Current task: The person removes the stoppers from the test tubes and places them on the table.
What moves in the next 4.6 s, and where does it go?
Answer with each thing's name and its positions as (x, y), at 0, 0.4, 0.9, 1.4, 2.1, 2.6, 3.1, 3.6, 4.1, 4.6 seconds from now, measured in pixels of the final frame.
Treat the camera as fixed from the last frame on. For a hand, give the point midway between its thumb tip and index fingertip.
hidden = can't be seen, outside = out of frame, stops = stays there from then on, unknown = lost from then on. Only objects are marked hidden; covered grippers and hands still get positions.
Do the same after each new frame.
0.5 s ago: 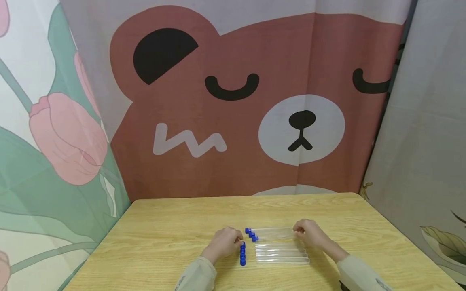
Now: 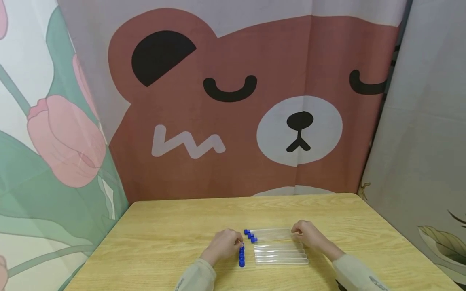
blue stopper: (253, 240) (253, 240) (253, 240) (254, 240) (254, 241) (257, 241) (252, 237) (246, 237) stops

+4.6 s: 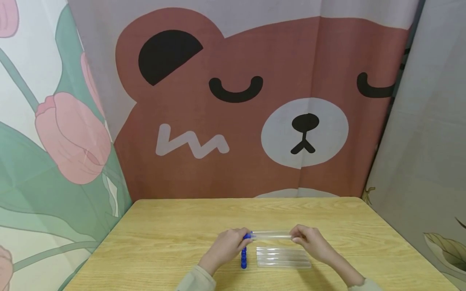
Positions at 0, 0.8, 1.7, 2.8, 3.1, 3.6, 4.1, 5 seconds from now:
left hand: (253, 240) (248, 242) (249, 245) (248, 248) (247, 249) unknown

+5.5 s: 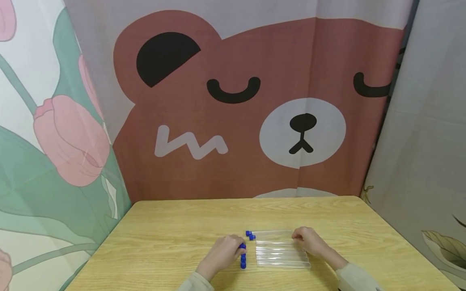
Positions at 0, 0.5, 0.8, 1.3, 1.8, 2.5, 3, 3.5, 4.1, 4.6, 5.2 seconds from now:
blue stopper: (242, 246) (242, 245) (240, 240) (241, 236) (242, 235) (243, 238) (243, 240) stops
left hand: (248, 251) (249, 248) (247, 243) (246, 238) stops

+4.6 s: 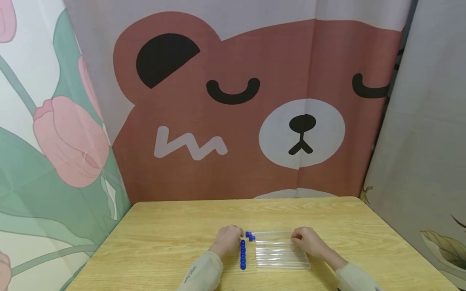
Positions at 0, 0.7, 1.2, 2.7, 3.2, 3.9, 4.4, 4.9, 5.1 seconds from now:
blue stopper: (252, 238) (252, 238) (252, 238) (252, 235) (256, 233) (250, 232) (245, 231) stops
left hand: (242, 240) (242, 239) (243, 241) (242, 244) (242, 241) (245, 237) (251, 234) (250, 237) (248, 240)
right hand: (293, 242) (294, 237) (292, 235) (293, 237) (297, 230) (295, 232) (291, 232) stops

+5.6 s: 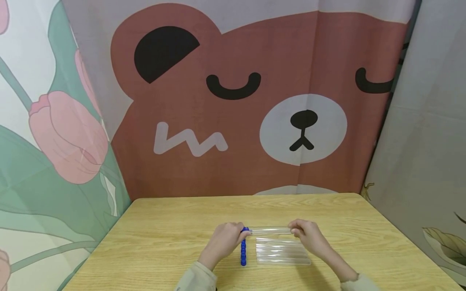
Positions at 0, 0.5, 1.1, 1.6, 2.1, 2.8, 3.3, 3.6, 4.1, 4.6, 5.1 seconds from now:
right hand: (292, 230) (291, 231) (293, 233) (296, 232) (298, 228) (299, 231) (299, 232) (297, 233) (297, 237) stops

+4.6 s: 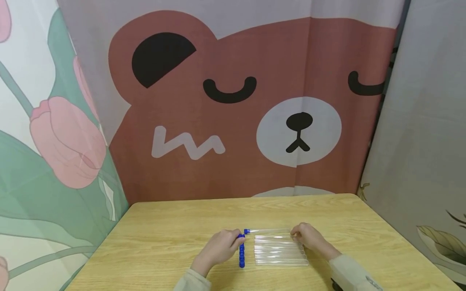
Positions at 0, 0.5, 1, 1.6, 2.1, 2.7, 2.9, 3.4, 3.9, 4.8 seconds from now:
left hand: (244, 243) (244, 244) (246, 242) (245, 238) (243, 234) stops

